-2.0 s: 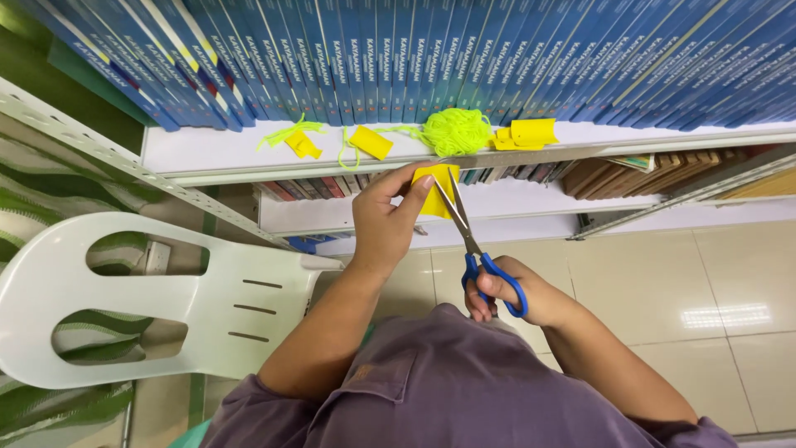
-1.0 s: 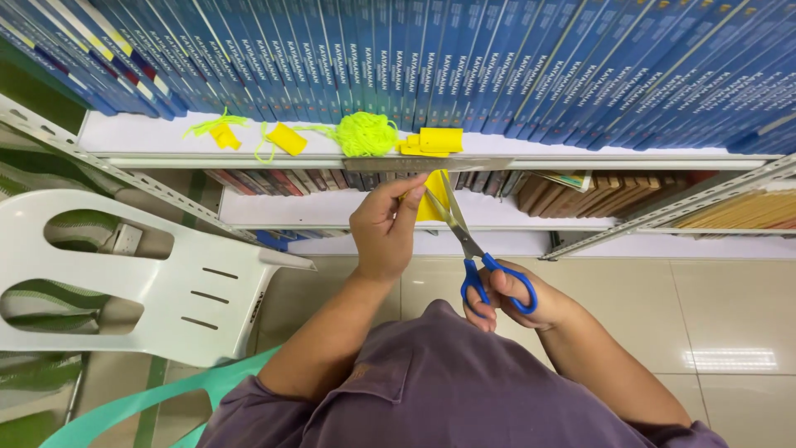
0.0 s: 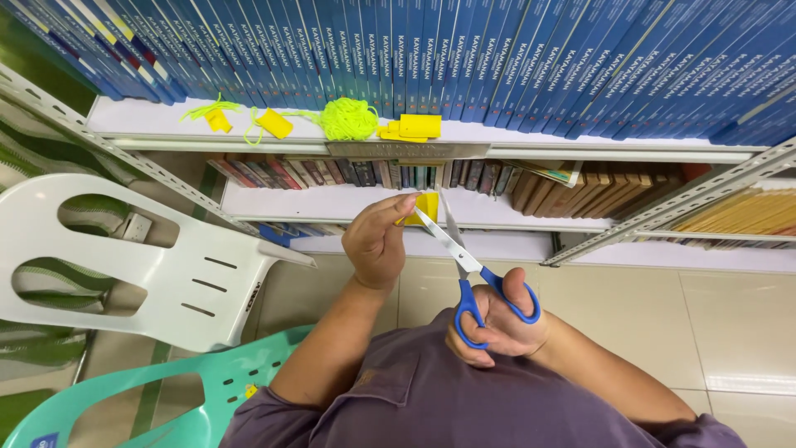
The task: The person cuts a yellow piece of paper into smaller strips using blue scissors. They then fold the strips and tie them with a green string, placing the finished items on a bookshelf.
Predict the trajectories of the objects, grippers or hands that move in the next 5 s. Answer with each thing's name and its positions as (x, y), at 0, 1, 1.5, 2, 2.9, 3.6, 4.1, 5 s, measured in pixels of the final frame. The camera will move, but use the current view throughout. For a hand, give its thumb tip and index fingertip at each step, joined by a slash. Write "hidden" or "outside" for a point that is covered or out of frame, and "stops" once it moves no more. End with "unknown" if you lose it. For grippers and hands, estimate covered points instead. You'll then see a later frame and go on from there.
blue-handled scissors: (466, 263) (455, 257) (470, 253) (500, 247) (456, 227) (462, 213) (466, 216) (470, 182)
yellow paper piece: (423, 208) (417, 222) (436, 230) (417, 204) (420, 175) (409, 171) (399, 171) (371, 179)
left hand: (404, 208)/(410, 200) (420, 215)/(423, 200) (435, 218)/(442, 208) (411, 199)/(420, 193) (418, 199)/(412, 174) (410, 196)/(404, 173) (401, 195)/(396, 173) (387, 178)/(391, 183)
right hand: (528, 270)/(499, 340) (481, 294)/(470, 319) (478, 281)/(487, 314) (520, 305)/(496, 314) (445, 264)/(482, 250) (476, 235)/(502, 238) (459, 243)/(493, 238) (423, 201)/(429, 200)

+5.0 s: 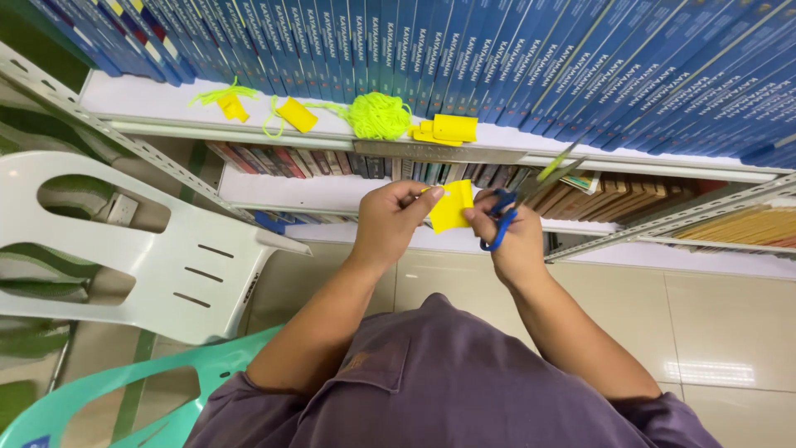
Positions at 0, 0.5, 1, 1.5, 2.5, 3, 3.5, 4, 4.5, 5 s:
blue-handled scissors: (520, 199) (516, 173) (509, 168) (472, 171) (440, 172) (436, 182) (415, 228) (470, 243) (516, 264) (523, 273)
yellow paper piece: (451, 205) (459, 157) (476, 137) stops
yellow paper piece: (297, 116) (297, 116) (297, 116) (320, 119) (381, 171) (379, 192) (390, 175) (441, 195) (479, 218) (488, 230)
left hand: (436, 194)/(436, 198) (434, 189)/(432, 189) (406, 185)/(407, 179) (345, 152)/(337, 135) (364, 188)/(369, 179) (377, 181)/(383, 173) (381, 157)/(396, 153) (429, 180)/(439, 162) (463, 206)/(467, 188) (465, 223)/(476, 211)
right hand: (469, 217)/(474, 215) (469, 174)/(472, 179) (464, 152)/(462, 157) (421, 162)/(414, 162) (385, 187)/(391, 177) (383, 202)/(397, 203) (422, 259)/(421, 287) (493, 274)/(479, 308) (563, 284)/(537, 338) (587, 284)/(557, 350)

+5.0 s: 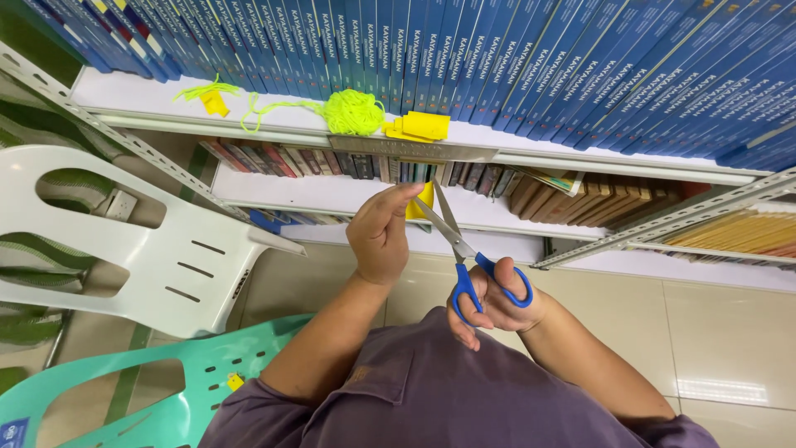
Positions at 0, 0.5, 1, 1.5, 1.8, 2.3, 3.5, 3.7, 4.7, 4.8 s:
blue-handled scissors: (461, 249) (458, 250) (462, 244) (455, 243) (456, 244) (482, 231) (453, 220) (445, 219) (432, 217) (446, 215)
yellow paper piece: (420, 202) (418, 201) (429, 210) (427, 217) (428, 216) (401, 197) (402, 171) (394, 169) (391, 190) (381, 187)
left hand: (404, 197)/(413, 184) (400, 201)/(415, 190) (415, 204)/(407, 185) (419, 200)/(415, 193) (423, 202)/(421, 192) (391, 187)/(392, 175) (405, 196)/(386, 165) (398, 195)/(381, 161) (378, 197)/(389, 178) (381, 196)/(386, 185)
right hand: (517, 259)/(491, 326) (514, 260)/(484, 327) (517, 255)/(487, 322) (494, 273)/(472, 312) (473, 275)/(473, 306) (492, 274)/(477, 289) (454, 241)/(487, 243) (444, 241)/(478, 243) (403, 201)/(404, 187) (394, 202)/(399, 193)

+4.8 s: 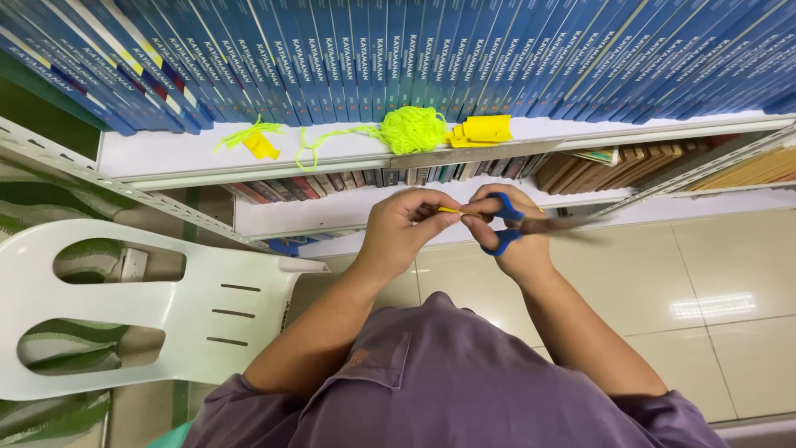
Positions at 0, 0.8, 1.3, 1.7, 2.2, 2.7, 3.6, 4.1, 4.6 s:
blue-handled scissors: (525, 225) (512, 205) (457, 204) (491, 197) (508, 206) (526, 179) (521, 190) (470, 188) (434, 191)
yellow paper piece: (449, 210) (443, 211) (474, 223) (515, 228) (530, 218) (439, 205) (449, 154) hidden hidden
short neon green yarn strands: (250, 132) (250, 132) (250, 132) (250, 132) (250, 132) (250, 132) (250, 132) (250, 132) (271, 134)
left hand: (453, 219)/(454, 207) (438, 208)/(440, 198) (467, 216)/(476, 210) (501, 219)/(519, 208) (516, 214)/(527, 199) (427, 204)/(424, 195) (436, 159)/(420, 144) (294, 153)/(301, 142) (260, 144)/(253, 134)
right hand: (465, 222)/(469, 212) (459, 226)/(465, 232) (467, 241)/(477, 228) (508, 252)/(506, 228) (530, 231)/(525, 226) (544, 202)/(534, 195) (516, 220)/(516, 218) (443, 226)/(454, 220) (432, 221)/(440, 215)

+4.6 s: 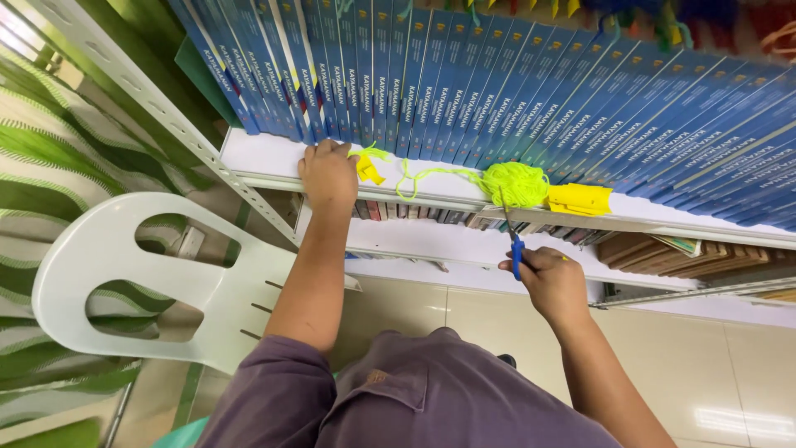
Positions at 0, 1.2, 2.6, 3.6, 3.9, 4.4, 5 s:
blue-handled scissors: (514, 236) (431, 174) stops
yellow paper piece: hidden hidden hidden (540, 198) (548, 197) (608, 238) (613, 263)
short neon green yarn strands: (368, 152) (399, 146) (674, 259) (663, 292) (658, 294) (669, 292) (687, 289)
left hand: (353, 159)/(349, 148) (384, 164)/(382, 161) (512, 191)/(511, 180) (544, 213)/(533, 197) (526, 216)/(532, 199) (570, 242)/(597, 234) (601, 271)/(589, 233)
right hand: (507, 266)/(514, 261) (456, 188)/(465, 184) (658, 249)/(654, 243) (635, 272)/(634, 266) (628, 274)/(624, 268) (638, 266)/(632, 230) (651, 283)/(651, 259)

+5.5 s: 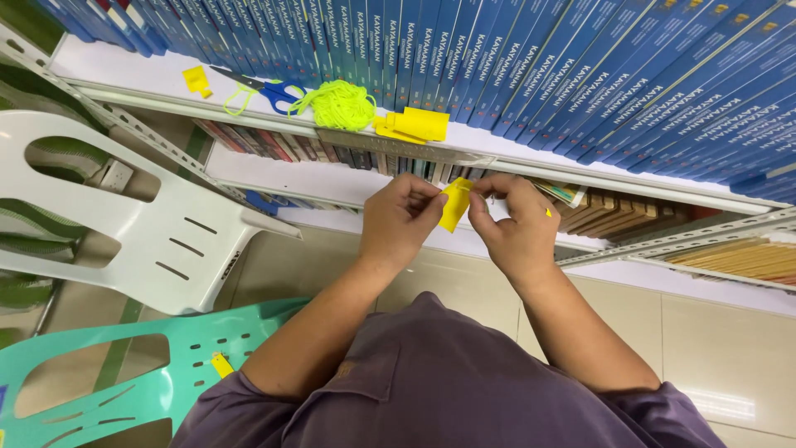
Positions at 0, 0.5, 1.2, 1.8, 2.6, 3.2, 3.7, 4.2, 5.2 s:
yellow paper piece: (455, 204) (454, 206) (462, 201) (460, 207) (435, 203) (406, 188) (411, 199) (417, 197) (369, 214)
short neon green yarn strands: (465, 188) hidden hidden hidden hidden (423, 200) (417, 217) (423, 220) (366, 219)
left hand: (442, 197)/(434, 194) (443, 201)/(434, 198) (447, 213)/(439, 208) (451, 210)/(446, 199) (418, 190)/(412, 184) (404, 197)/(395, 183) (393, 195)/(399, 205) (416, 205)/(428, 208) (351, 194)/(369, 200)
right hand: (474, 196)/(484, 187) (469, 195)/(483, 189) (471, 206)/(471, 187) (464, 212)/(469, 199) (463, 204)/(459, 197) (446, 209)/(455, 203) (435, 235)/(436, 227) (444, 227)/(432, 222) (381, 214)/(382, 209)

